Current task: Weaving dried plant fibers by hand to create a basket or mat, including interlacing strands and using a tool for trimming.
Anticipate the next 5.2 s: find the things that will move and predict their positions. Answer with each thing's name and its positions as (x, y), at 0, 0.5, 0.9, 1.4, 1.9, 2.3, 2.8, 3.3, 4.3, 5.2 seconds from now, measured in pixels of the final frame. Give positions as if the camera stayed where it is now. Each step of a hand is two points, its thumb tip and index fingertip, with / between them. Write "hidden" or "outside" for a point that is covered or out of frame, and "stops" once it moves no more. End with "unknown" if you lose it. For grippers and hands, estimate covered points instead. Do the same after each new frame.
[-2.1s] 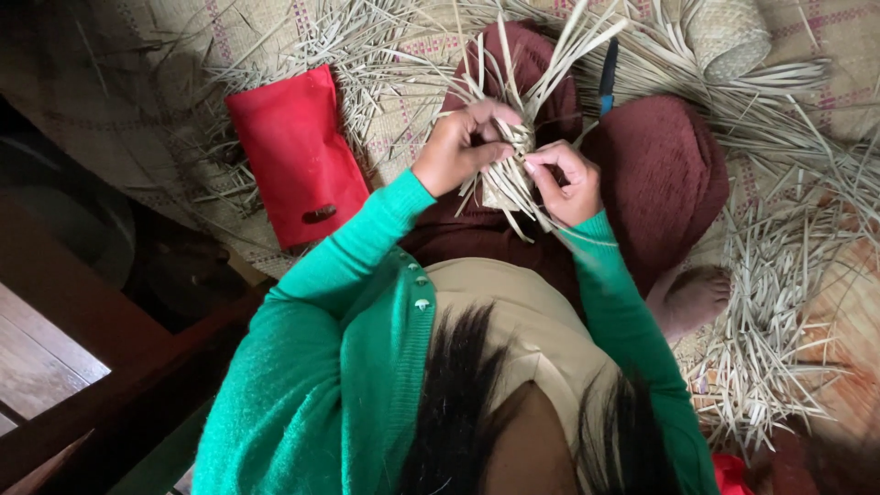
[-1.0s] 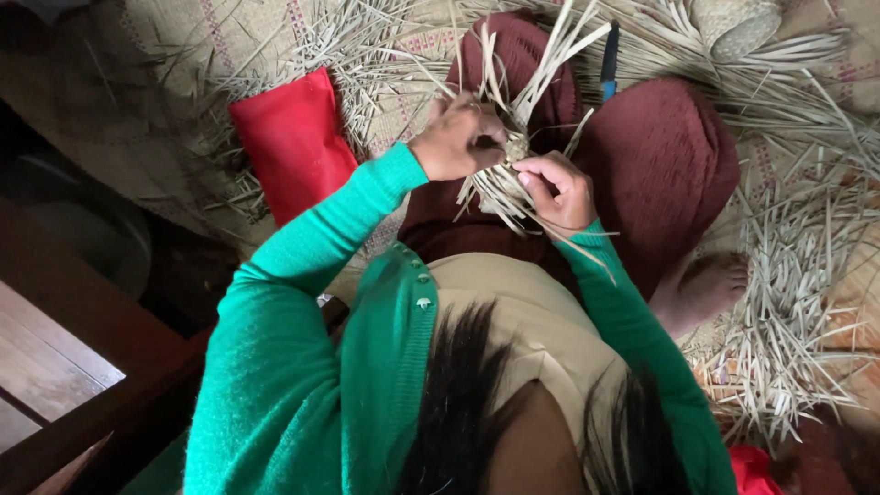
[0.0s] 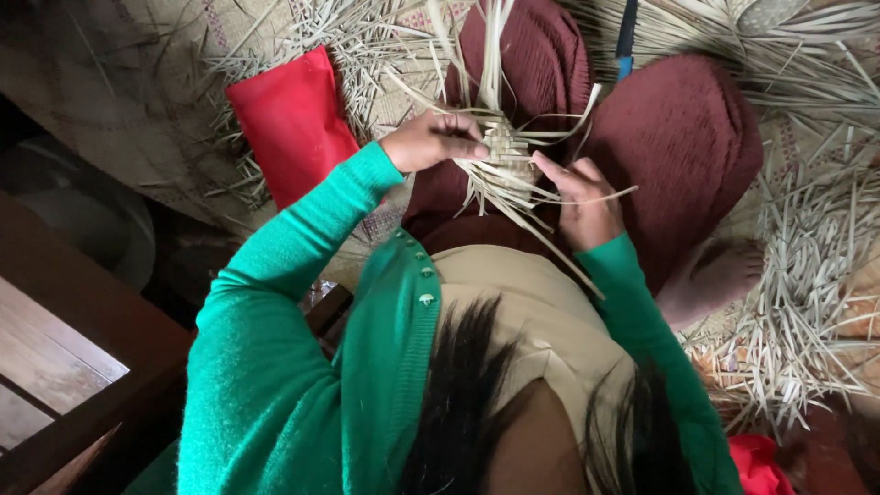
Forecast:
partly woven straw basket with loose strands: (506, 155) (511, 162) (507, 157) (505, 156) (504, 155) (499, 155) (500, 156) (498, 157) (494, 160) (524, 215)
knife with blue handle: (626, 48) (626, 48) (626, 48) (626, 48) (626, 48) (626, 48) (626, 48) (626, 48) (626, 48) (623, 76)
left hand: (481, 160)/(481, 156) (495, 156)/(498, 154) (501, 156)/(498, 163) (500, 168)/(497, 162) (497, 165)/(495, 163) (499, 164)/(494, 163) (497, 162)/(498, 162) (497, 166)/(499, 166) (501, 184)/(506, 181) (544, 127)/(556, 138)
right hand: (564, 180)/(536, 156) (548, 172)/(536, 162) (541, 180)/(523, 181) (536, 183)/(515, 178) (530, 177)/(509, 175) (520, 178)/(505, 173) (523, 181)/(508, 167) (512, 180)/(503, 173) (517, 168)/(516, 170) (638, 55)/(641, 63)

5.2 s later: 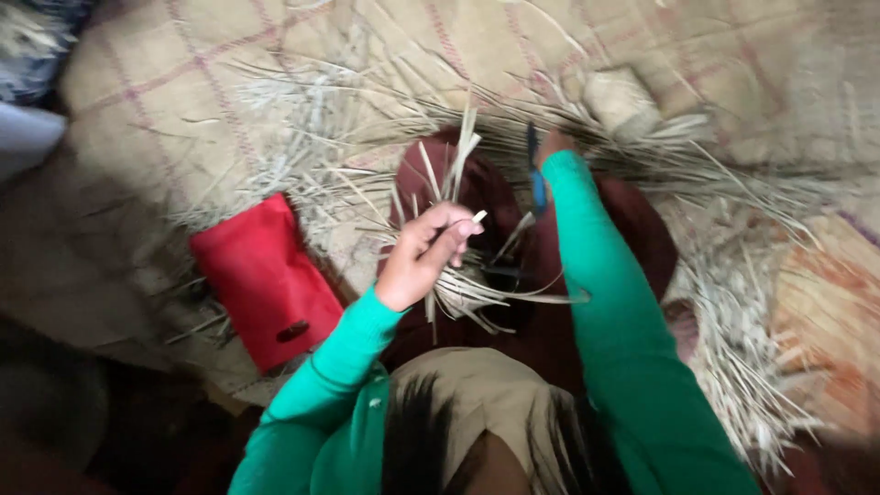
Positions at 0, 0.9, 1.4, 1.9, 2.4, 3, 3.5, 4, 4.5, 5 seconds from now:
partly woven straw basket with loose strands: (457, 275) (457, 275) (457, 275) (457, 275) (457, 275) (457, 275) (440, 291) (432, 283) (426, 271) (425, 271)
knife with blue handle: (536, 168) (547, 210) (554, 263) (534, 277) (577, 322) (545, 155) (530, 157) stops
left hand: (466, 227)/(478, 233) (508, 256)/(510, 255) (537, 273)/(544, 272) (510, 270)/(516, 271) (499, 240)/(507, 243) (458, 292)/(469, 295) (439, 264)/(446, 264) (420, 275)/(419, 271) (412, 270)/(413, 268) (411, 263)/(410, 261)
right hand: (543, 151)/(547, 156) (546, 208)/(551, 232) (534, 271)/(551, 285) (522, 281)/(547, 307) (567, 250)/(579, 266) (552, 163)/(565, 123) (453, 290)/(469, 286) (446, 276)/(451, 267) (447, 270)/(451, 272) (441, 267)/(447, 271)

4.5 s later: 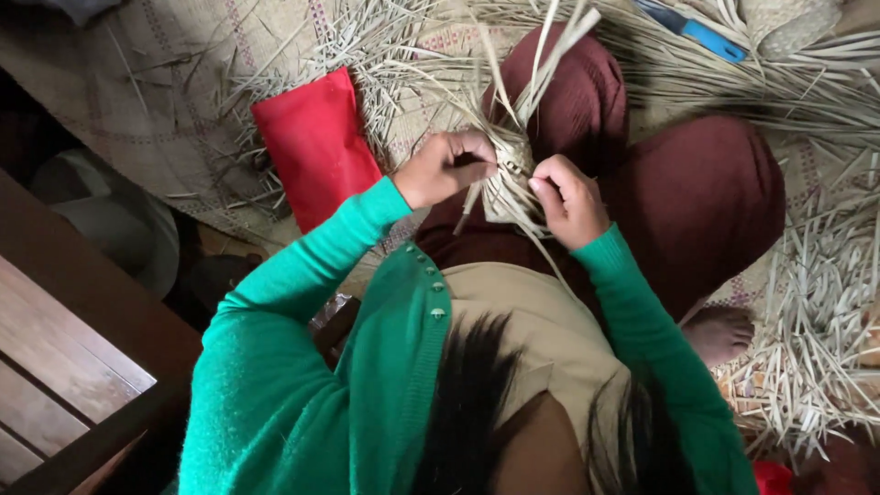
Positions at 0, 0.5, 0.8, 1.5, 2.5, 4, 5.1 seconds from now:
partly woven straw basket with loose strands: (509, 176) (507, 176) (509, 177) (517, 177) (524, 182) (573, 171) (564, 171)
left hand: (493, 171)/(495, 169) (493, 163)/(493, 161) (475, 151)/(481, 147) (495, 164)/(503, 166) (510, 167)/(528, 154) (521, 166)/(563, 131) (518, 182)/(508, 162)
right hand: (532, 180)/(535, 184) (526, 176)/(531, 181) (532, 178)/(535, 182) (533, 177)/(538, 183) (536, 177)/(539, 189) (568, 188)/(558, 181) (556, 200)/(580, 219)

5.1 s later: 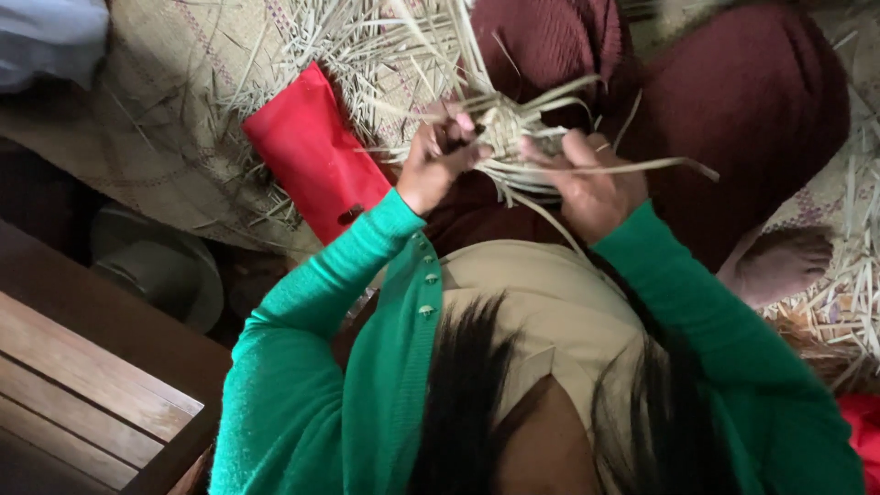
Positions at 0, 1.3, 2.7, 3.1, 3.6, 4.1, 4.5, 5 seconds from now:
partly woven straw basket with loose strands: (507, 138) (518, 152) (505, 149) (505, 150) (501, 151) (500, 155) (498, 147) (494, 147)
left hand: (486, 150)/(470, 132) (486, 155)/(511, 147) (470, 158)/(518, 132) (490, 142)/(519, 127) (481, 144)/(511, 129) (488, 141)/(509, 133) (483, 150)/(513, 141) (455, 163)/(501, 121)
right hand: (528, 161)/(565, 172) (605, 125)/(590, 108) (562, 164)/(517, 144) (558, 158)/(516, 134) (547, 158)/(506, 142) (533, 157)/(504, 143) (529, 166)/(502, 154) (529, 159)/(514, 156)

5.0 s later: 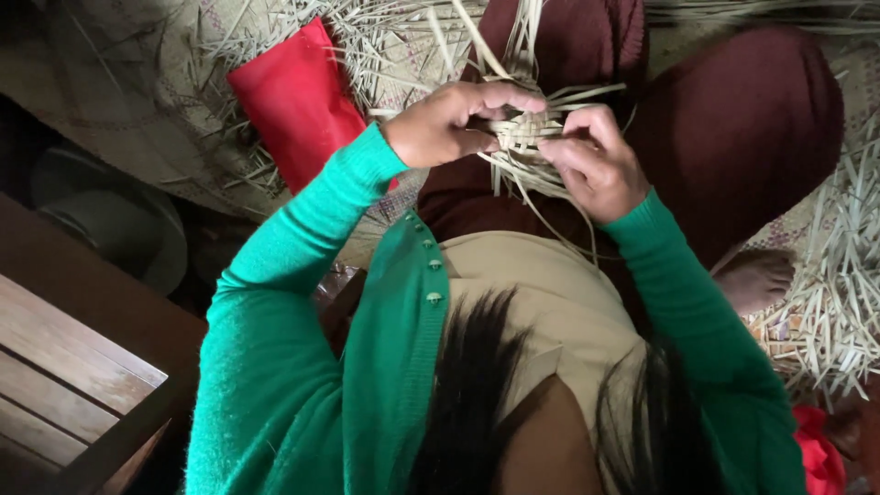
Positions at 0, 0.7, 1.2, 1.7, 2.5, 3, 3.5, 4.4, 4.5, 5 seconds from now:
partly woven straw basket with loose strands: (524, 135) (534, 132) (542, 129) (546, 125) (546, 128) stops
left hand: (480, 146)/(539, 108) (500, 130)/(536, 117) (493, 170)/(489, 170) (513, 148)/(521, 151) (523, 138)/(510, 150) (523, 141)/(514, 154) (521, 139)/(512, 154) (529, 143)/(522, 150) (530, 145)/(520, 138) (532, 132)/(526, 130)
right hand: (554, 152)/(542, 147) (554, 149)/(555, 146) (556, 140)/(559, 151) (563, 136)/(561, 139) (561, 138)/(563, 137) stops

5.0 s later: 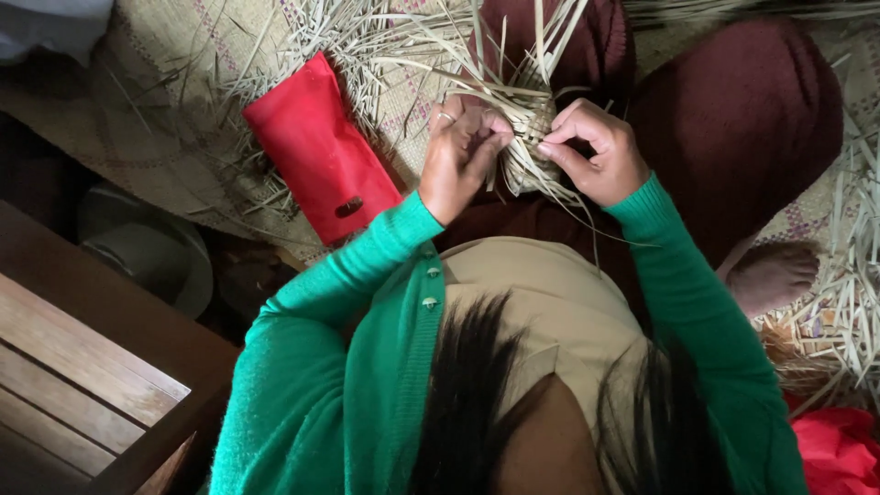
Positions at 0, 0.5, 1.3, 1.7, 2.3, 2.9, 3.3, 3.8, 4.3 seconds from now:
left hand: (511, 136)/(506, 134) (523, 148)/(508, 139) (501, 85)/(504, 87) (513, 132)/(512, 138) (506, 147)/(501, 149) (502, 150)/(495, 150) (502, 149)/(487, 148) (494, 143)/(494, 134) (497, 135)/(481, 136)
right hand: (541, 144)/(547, 142) (539, 147)/(547, 145) (556, 156)/(537, 146) (570, 164)/(536, 137) (566, 168)/(533, 140) (580, 148)/(541, 127) (627, 127)/(584, 111) (728, 105)/(701, 83) (760, 92)/(757, 95)

